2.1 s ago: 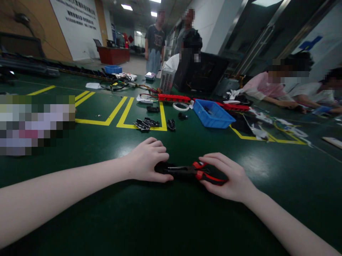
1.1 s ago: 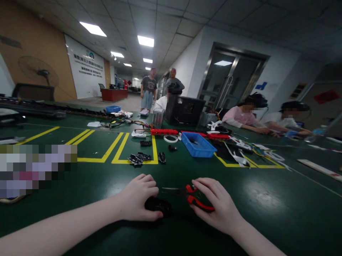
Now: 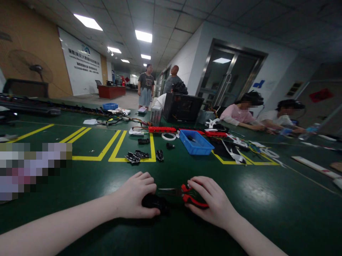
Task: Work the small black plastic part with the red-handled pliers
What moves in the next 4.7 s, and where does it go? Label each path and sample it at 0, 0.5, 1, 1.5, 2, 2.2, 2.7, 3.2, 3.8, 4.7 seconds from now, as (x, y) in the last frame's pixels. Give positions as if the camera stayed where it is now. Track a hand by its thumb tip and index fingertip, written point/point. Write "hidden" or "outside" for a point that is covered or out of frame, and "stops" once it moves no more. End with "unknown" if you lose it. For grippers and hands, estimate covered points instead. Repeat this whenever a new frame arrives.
red-handled needle-nose pliers: (184, 193) (187, 191) (176, 177) (171, 178) (168, 182) (168, 182) (168, 181) (168, 183) (165, 183) (165, 182)
small black plastic part: (156, 203) (157, 206) (155, 199) (152, 194) (151, 190) stops
left hand: (158, 212)/(152, 198) (158, 219)/(167, 196) (157, 207)/(160, 194) (158, 200)/(154, 192) (159, 196)/(154, 190) (159, 196)/(154, 189) (158, 197)/(153, 189) (158, 197)/(155, 186) stops
right hand: (191, 200)/(188, 182) (190, 194)/(184, 178) (182, 178)/(174, 175) (169, 179)/(173, 178) (168, 175)/(168, 178) (168, 175)/(168, 179) (169, 174)/(168, 177) (168, 177)/(169, 180) (162, 185)/(169, 182) (161, 185)/(169, 181)

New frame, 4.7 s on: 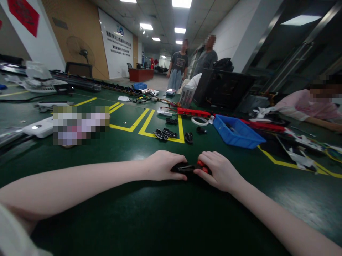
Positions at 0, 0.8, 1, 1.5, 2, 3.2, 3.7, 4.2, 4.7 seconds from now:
right hand: (193, 168)/(201, 167) (193, 168)/(201, 167) (194, 167)/(200, 165) (196, 165)/(201, 167) (196, 165)/(201, 167) (197, 166)/(201, 165) (197, 168)/(201, 168) (198, 166)/(201, 167) (199, 165)/(201, 168)

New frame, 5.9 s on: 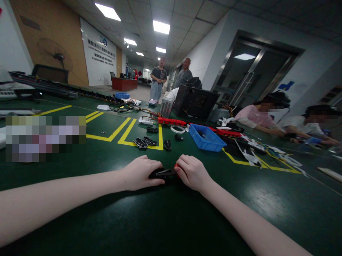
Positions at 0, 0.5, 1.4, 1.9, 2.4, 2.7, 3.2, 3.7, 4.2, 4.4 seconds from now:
left hand: (164, 182)/(160, 174) (165, 180)/(160, 174) (166, 180)/(158, 176) (166, 181)/(169, 156) (164, 182)/(167, 160) (164, 182)/(168, 171) (164, 183)/(165, 176) (161, 184)/(165, 171) (165, 183)/(166, 175) (165, 184)/(166, 174)
right hand: (175, 166)/(177, 169) (175, 165)/(177, 168) (175, 166)/(177, 168) (175, 167)/(177, 169) (175, 168)/(172, 156) (175, 168)/(173, 161) (175, 165)/(176, 167) stops

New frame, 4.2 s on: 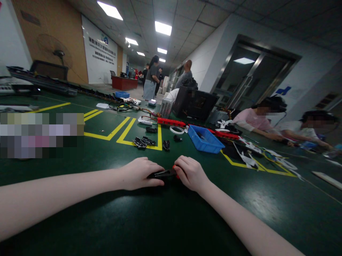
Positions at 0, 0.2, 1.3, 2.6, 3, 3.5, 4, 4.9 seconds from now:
red-handled needle-nose pliers: (174, 171) (174, 172) (175, 172) (177, 171) (178, 170) (177, 171) (179, 164) (177, 169)
left hand: (164, 183)/(165, 175) (163, 184)/(165, 175) (162, 186)/(167, 170) (163, 184)/(165, 176) (163, 182)/(168, 175) (164, 182)/(167, 175) (164, 176)/(167, 171) (164, 174)/(167, 169)
right hand: (175, 165)/(175, 169) (175, 166)/(175, 169) (175, 167)/(172, 157) (177, 181)/(174, 158) (178, 177)/(177, 154) (184, 171)/(178, 155) (183, 167)/(182, 153) (181, 172)/(179, 162)

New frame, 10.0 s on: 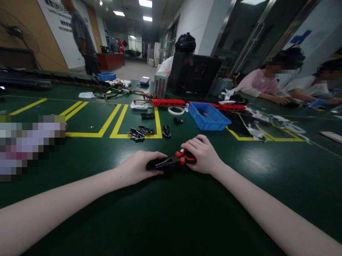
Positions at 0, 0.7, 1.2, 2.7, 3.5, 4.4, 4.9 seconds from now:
left hand: (162, 173)/(169, 158) (161, 174)/(169, 161) (165, 179)/(168, 164) (168, 176)/(162, 167) (168, 177)/(159, 168) (168, 174)/(161, 165) (167, 175)/(161, 165)

